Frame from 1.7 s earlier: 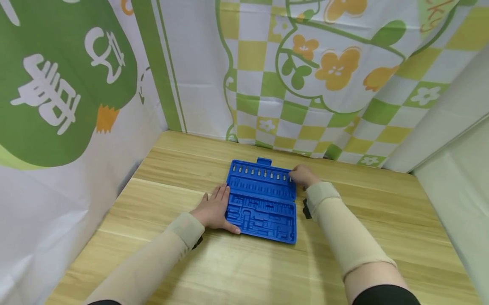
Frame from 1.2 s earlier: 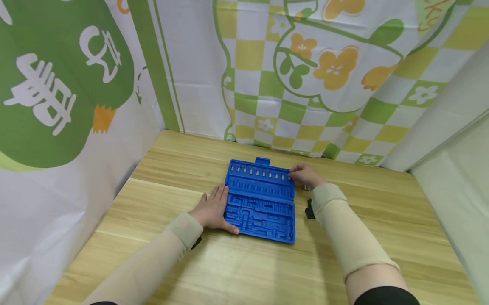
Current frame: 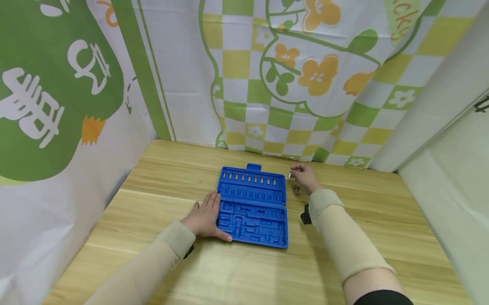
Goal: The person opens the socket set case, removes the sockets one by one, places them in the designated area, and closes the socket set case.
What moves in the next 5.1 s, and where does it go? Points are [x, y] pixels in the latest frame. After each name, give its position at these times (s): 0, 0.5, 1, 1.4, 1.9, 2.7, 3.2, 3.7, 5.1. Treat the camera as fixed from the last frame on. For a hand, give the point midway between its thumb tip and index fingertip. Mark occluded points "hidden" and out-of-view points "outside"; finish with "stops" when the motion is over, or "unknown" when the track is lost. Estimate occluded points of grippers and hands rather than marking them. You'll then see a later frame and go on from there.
small silver bit socket: [290, 175] [305, 178] [305, 190] [304, 192] [301, 191] [301, 190] [301, 191] hidden hidden
right hand: [293, 170] [308, 171] [307, 185] [306, 188] [304, 188] [305, 189] [304, 188] [299, 184] [301, 184]

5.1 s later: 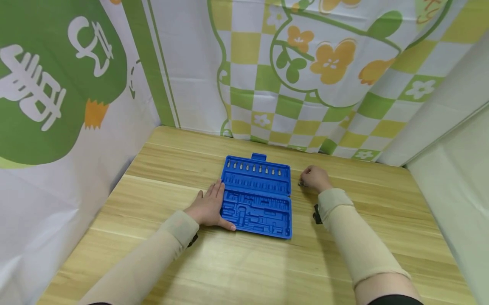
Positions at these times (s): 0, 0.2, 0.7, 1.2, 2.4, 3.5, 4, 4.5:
right hand: [307, 176] [313, 177] [313, 180] [311, 179] [307, 178] [308, 175] [299, 170] [285, 167]

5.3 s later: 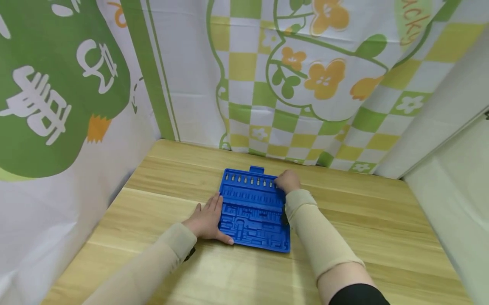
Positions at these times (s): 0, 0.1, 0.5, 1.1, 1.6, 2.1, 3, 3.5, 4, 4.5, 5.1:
small silver bit socket: [277, 185] [277, 185] [277, 185] [279, 185] [283, 180] [300, 181] [307, 195] stops
right hand: [281, 183] [281, 183] [281, 181] [283, 180] [288, 175] [302, 176] [309, 191] [308, 191] [309, 191] [295, 179] [277, 181]

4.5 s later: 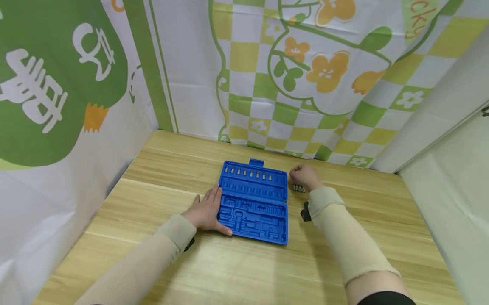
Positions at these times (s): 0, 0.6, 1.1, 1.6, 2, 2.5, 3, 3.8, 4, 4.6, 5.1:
small silver bit socket: [270, 177] [270, 177] [270, 177] [269, 178] [271, 178] [274, 172] [295, 176] [306, 188] stops
right hand: [293, 173] [276, 174] [275, 175] [273, 177] [276, 173] [279, 167] [298, 170] [310, 183] stops

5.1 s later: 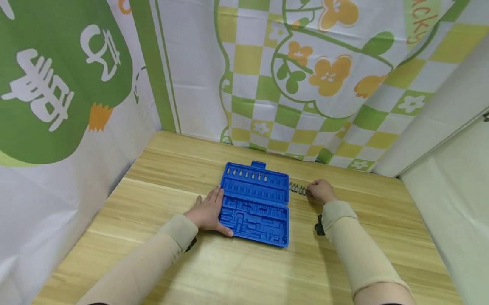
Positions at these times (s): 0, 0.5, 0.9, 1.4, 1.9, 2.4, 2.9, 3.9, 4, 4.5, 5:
right hand: [311, 189] [311, 189] [309, 188] [309, 189] [308, 189] [299, 181] [291, 183] [296, 184] [298, 182] [305, 183] [298, 174]

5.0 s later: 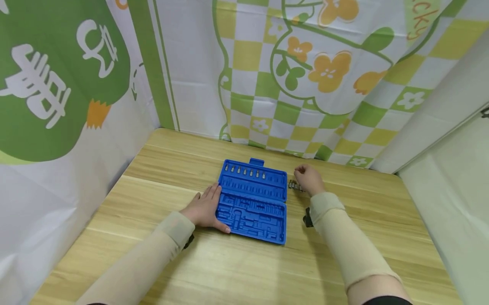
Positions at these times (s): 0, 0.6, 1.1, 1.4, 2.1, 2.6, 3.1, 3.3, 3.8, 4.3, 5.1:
small silver bit socket: [264, 175] [264, 175] [262, 175] [262, 174] [290, 165] [305, 177] [313, 187] [311, 189] stops
right hand: [297, 171] [271, 174] [268, 174] [268, 169] [294, 160] [308, 170] [316, 181] [314, 184] [311, 185] [311, 184] [300, 169]

